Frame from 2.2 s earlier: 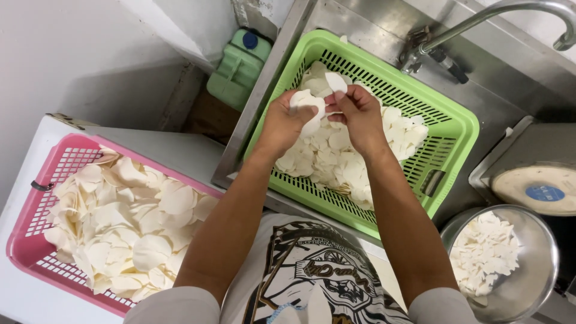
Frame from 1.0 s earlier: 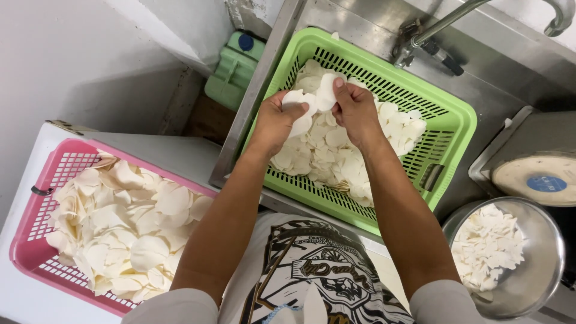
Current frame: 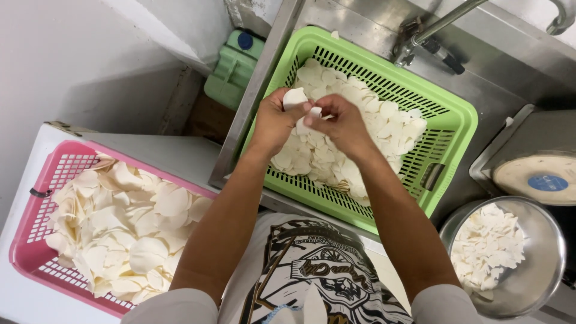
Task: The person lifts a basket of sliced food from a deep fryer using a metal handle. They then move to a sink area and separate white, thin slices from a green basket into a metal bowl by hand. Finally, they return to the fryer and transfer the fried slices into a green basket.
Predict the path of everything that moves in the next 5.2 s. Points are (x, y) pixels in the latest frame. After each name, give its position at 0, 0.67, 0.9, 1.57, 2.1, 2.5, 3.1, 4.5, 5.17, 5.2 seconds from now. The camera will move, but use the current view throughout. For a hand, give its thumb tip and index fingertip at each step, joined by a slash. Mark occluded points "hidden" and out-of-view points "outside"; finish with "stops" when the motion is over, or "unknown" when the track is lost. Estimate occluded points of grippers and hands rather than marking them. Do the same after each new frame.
handful of thin white slices: (300, 107) (305, 106) (304, 106) (302, 110) (314, 114) (318, 122) (296, 100) hidden hidden hidden
left hand: (309, 106)/(304, 99) (318, 106)/(310, 93) (320, 111)/(309, 97) (305, 103)/(306, 93) (318, 104)/(315, 111) (320, 105)/(323, 107) (291, 88)/(295, 95) (294, 154)/(289, 150) (298, 155)/(296, 149) (297, 152)/(295, 147)
right hand: (306, 114)/(316, 103) (321, 93)/(326, 101) (320, 94)/(327, 95) (337, 105)/(342, 106) (510, 245)/(525, 250) (332, 148)/(344, 130) (334, 95)/(331, 105) (339, 177)/(340, 175) (309, 159)/(314, 153) (309, 160)/(313, 153)

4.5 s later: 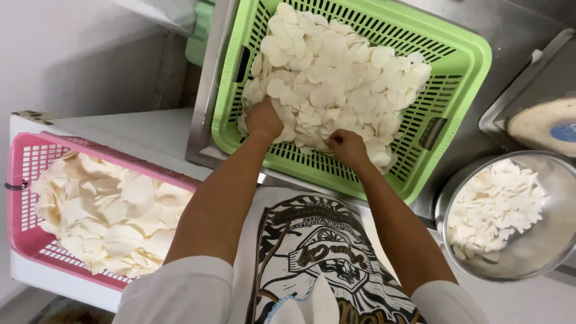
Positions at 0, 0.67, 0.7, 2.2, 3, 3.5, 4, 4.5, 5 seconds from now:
handful of thin white slices: hidden hidden hidden (286, 108) (292, 103) (292, 103) (294, 106) (296, 106) (318, 106)
left hand: (275, 119)/(270, 115) (278, 119)/(277, 113) (277, 116)/(275, 110) (284, 99)/(286, 98) (281, 85)/(286, 86) (282, 87)/(283, 83) (293, 94)/(291, 87) (289, 90)/(290, 90) (315, 89)/(313, 87)
right hand: (327, 140)/(329, 137) (291, 123)/(299, 115) (291, 124)/(298, 116) (295, 30)/(308, 32) (284, 91)/(288, 77) (284, 81)/(294, 63) (295, 87)/(299, 78) (295, 91)/(297, 89) (352, 90)/(348, 83)

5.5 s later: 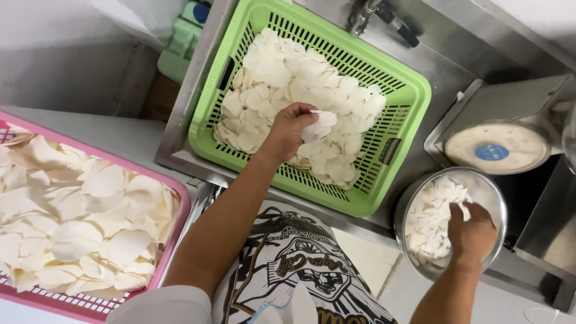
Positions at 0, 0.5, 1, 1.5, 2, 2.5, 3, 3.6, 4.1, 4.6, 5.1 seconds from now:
handful of thin white slices: (319, 126) (338, 147) (345, 149) (306, 137) (294, 136) (318, 120) (286, 83) hidden hidden hidden hidden
handful of thin white slices: hidden hidden hidden hidden hidden hidden hidden hidden (294, 130) (285, 109) (280, 103)
left hand: (318, 115)/(316, 112) (341, 145)/(346, 129) (350, 144)/(349, 136) (314, 128)/(312, 124) (287, 122)/(291, 121) (319, 111)/(316, 113) (292, 78)/(289, 80) (251, 125)/(239, 124) (291, 115)/(293, 119) (286, 101)/(282, 99) (284, 99)/(275, 90)
right hand: (454, 199)/(462, 198) (362, 149)/(366, 140) (422, 184)/(430, 178) (362, 136)/(361, 130) (332, 137)/(338, 134) (451, 208)/(457, 203) (363, 164)/(367, 157) (279, 155)/(279, 138) (301, 123)/(298, 115) (293, 107)/(295, 98) (297, 98)/(298, 93)

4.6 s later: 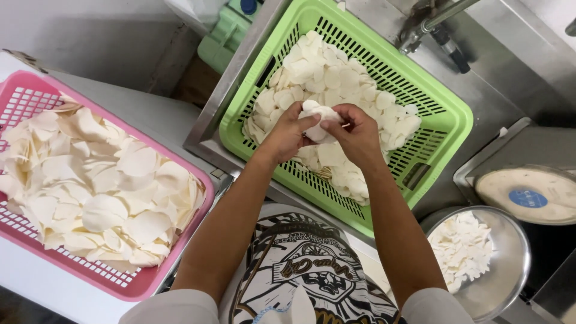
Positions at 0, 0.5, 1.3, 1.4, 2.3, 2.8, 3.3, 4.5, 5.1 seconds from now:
handful of thin white slices: (319, 121) (315, 114) (303, 107) (304, 109) (309, 108) (304, 108) (297, 106) (296, 105) (310, 107)
small round white slice: hidden hidden hidden hidden hidden hidden hidden (320, 90) (471, 234)
left hand: (321, 113)/(317, 110) (321, 111)/(312, 100) (306, 108)/(302, 92) (308, 110)/(303, 94) (313, 103)/(308, 92) (310, 104)/(302, 90) (304, 100)/(295, 90) (299, 96)/(296, 94) (314, 105)/(305, 98)
right hand: (328, 120)/(331, 111) (334, 112)/(335, 107) (325, 76)/(342, 66) (318, 89)/(330, 74) (314, 94)/(317, 97) (322, 76)/(322, 79) (309, 96)/(314, 85) (322, 84)/(326, 83) (472, 238)/(478, 234)

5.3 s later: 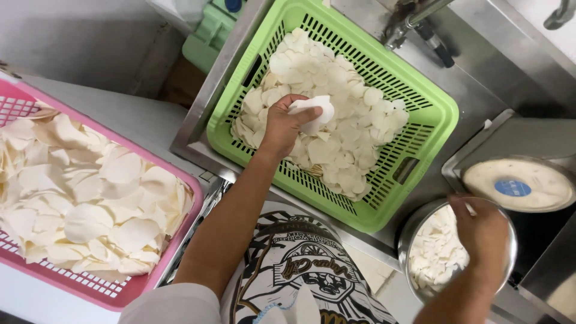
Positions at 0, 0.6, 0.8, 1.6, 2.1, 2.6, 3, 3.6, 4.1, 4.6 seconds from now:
handful of thin white slices: (314, 112) (313, 117) (308, 113) (316, 129) (306, 112) (290, 95) (298, 110) (302, 100) (295, 98) (289, 86)
left hand: (319, 110)/(307, 102) (322, 117)/(315, 107) (313, 112)/(309, 98) (318, 127)/(320, 113) (312, 113)/(305, 101) (302, 101)/(294, 94) (303, 114)/(301, 99) (295, 94)/(294, 92) (295, 100)/(290, 95) (296, 85)/(289, 87)
right hand: (449, 199)/(453, 194) (333, 123)/(340, 111) (391, 142)/(392, 132) (344, 124)/(348, 121) (316, 113)/(323, 107) (326, 72)/(326, 72) (310, 91)/(312, 84) (306, 96)/(310, 95) (315, 65)/(321, 63) (360, 84)/(359, 82)

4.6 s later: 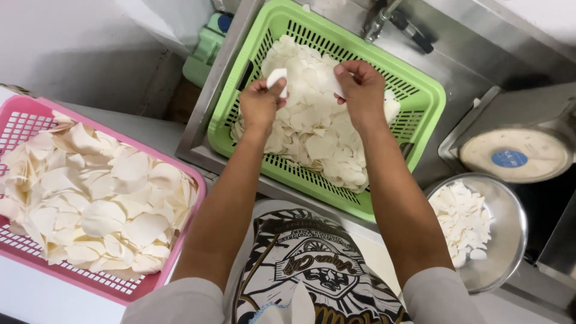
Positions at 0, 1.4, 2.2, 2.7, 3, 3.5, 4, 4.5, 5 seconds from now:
handful of thin white slices: hidden hidden (318, 93) (298, 84) (289, 81) (303, 78) (289, 75) (292, 82) (291, 81)
left hand: (284, 80)/(277, 83) (319, 168)/(317, 169) (315, 100)/(311, 85) (304, 85)/(295, 73) (298, 82)/(289, 73) (305, 74)/(298, 67) (298, 72)/(288, 65) (307, 84)/(298, 70) (305, 78)/(295, 67)
right hand: (341, 70)/(340, 69) (361, 190)/(360, 184) (336, 85)/(328, 86) (328, 61)/(330, 65) (331, 60)/(332, 75) (321, 58)/(318, 74) (320, 64)/(327, 58) (324, 64)/(326, 59) (317, 85)/(318, 85)

